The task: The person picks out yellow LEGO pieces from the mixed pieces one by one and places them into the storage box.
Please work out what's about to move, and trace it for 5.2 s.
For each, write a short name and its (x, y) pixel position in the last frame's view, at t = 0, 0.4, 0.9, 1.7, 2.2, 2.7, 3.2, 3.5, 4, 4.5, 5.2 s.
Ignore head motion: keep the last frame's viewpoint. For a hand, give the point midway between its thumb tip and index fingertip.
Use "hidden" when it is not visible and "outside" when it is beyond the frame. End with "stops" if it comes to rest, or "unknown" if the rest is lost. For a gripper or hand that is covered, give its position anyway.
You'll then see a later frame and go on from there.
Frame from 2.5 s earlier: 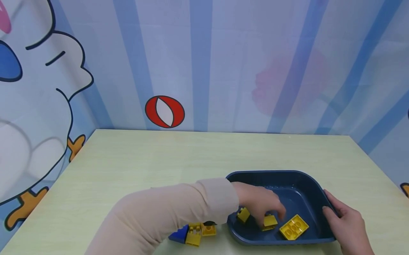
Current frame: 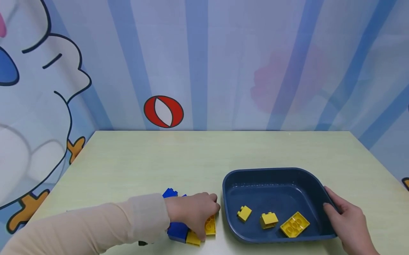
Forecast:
long yellow LEGO brick: (210, 224) (210, 222) (210, 216) (210, 198) (217, 194) (233, 191) (245, 191) (254, 195) (265, 198) (277, 200) (289, 201)
left hand: (211, 220) (210, 218) (212, 213) (211, 195) (217, 192) (232, 187) (241, 187) (248, 192) (257, 195) (267, 198) (281, 199)

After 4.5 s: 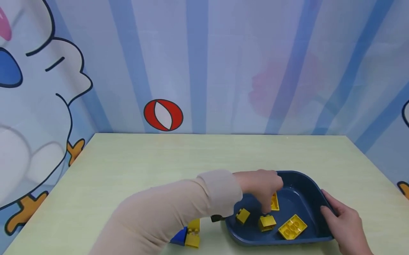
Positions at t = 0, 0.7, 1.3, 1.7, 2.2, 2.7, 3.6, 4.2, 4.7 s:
long yellow LEGO brick: (274, 202) (286, 203) (287, 209) (287, 212) (287, 213) (283, 208) stops
left hand: (265, 200) (278, 201) (280, 207) (280, 209) (281, 210) (283, 208) (276, 201) (240, 181) (214, 183)

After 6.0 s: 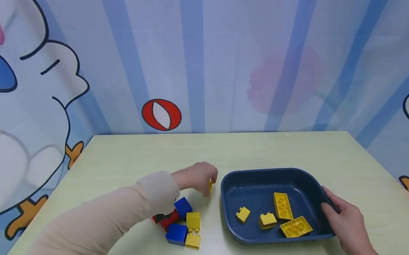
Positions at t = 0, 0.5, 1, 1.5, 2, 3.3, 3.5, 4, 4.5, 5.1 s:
square yellow LEGO brick: (210, 186) (225, 171) (240, 182) (242, 194) (239, 200) (234, 201) stops
left hand: (211, 184) (225, 171) (237, 181) (240, 192) (237, 198) (237, 198) (236, 195) (215, 191) (203, 215) (200, 220)

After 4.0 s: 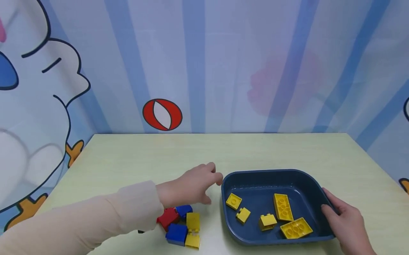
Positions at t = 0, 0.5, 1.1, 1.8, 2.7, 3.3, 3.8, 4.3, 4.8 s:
sloped yellow LEGO brick: (193, 221) (193, 221) (198, 224) (199, 224) (207, 212) (206, 213) (207, 203) (208, 194) (212, 189)
left hand: (215, 191) (203, 215) (200, 220) (201, 221) (211, 212) (206, 211) (207, 202) (208, 193) (212, 188)

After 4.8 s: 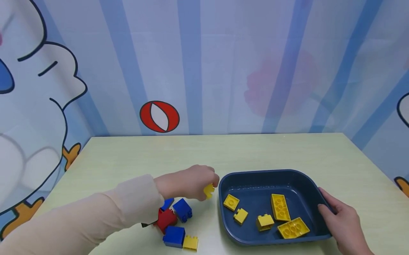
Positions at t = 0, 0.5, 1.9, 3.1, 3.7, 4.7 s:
sloped yellow LEGO brick: (208, 190) (221, 188) (264, 192) (267, 198) (267, 202) (267, 204)
left hand: (209, 189) (221, 186) (260, 190) (262, 192) stops

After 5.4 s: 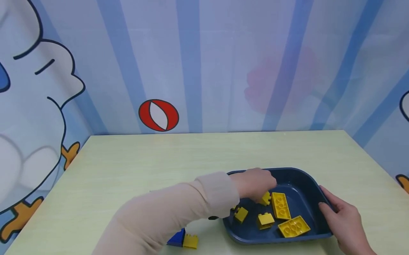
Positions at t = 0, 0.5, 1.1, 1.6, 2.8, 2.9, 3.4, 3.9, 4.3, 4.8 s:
small yellow LEGO brick: (190, 242) (190, 242) (190, 242) (191, 243) (200, 228) (201, 225) (218, 211) (246, 210) (254, 222) (251, 229)
left hand: (260, 192) (244, 187) (205, 204) (204, 233) (202, 224) (203, 222) (220, 209) (243, 208) (249, 219) (247, 224)

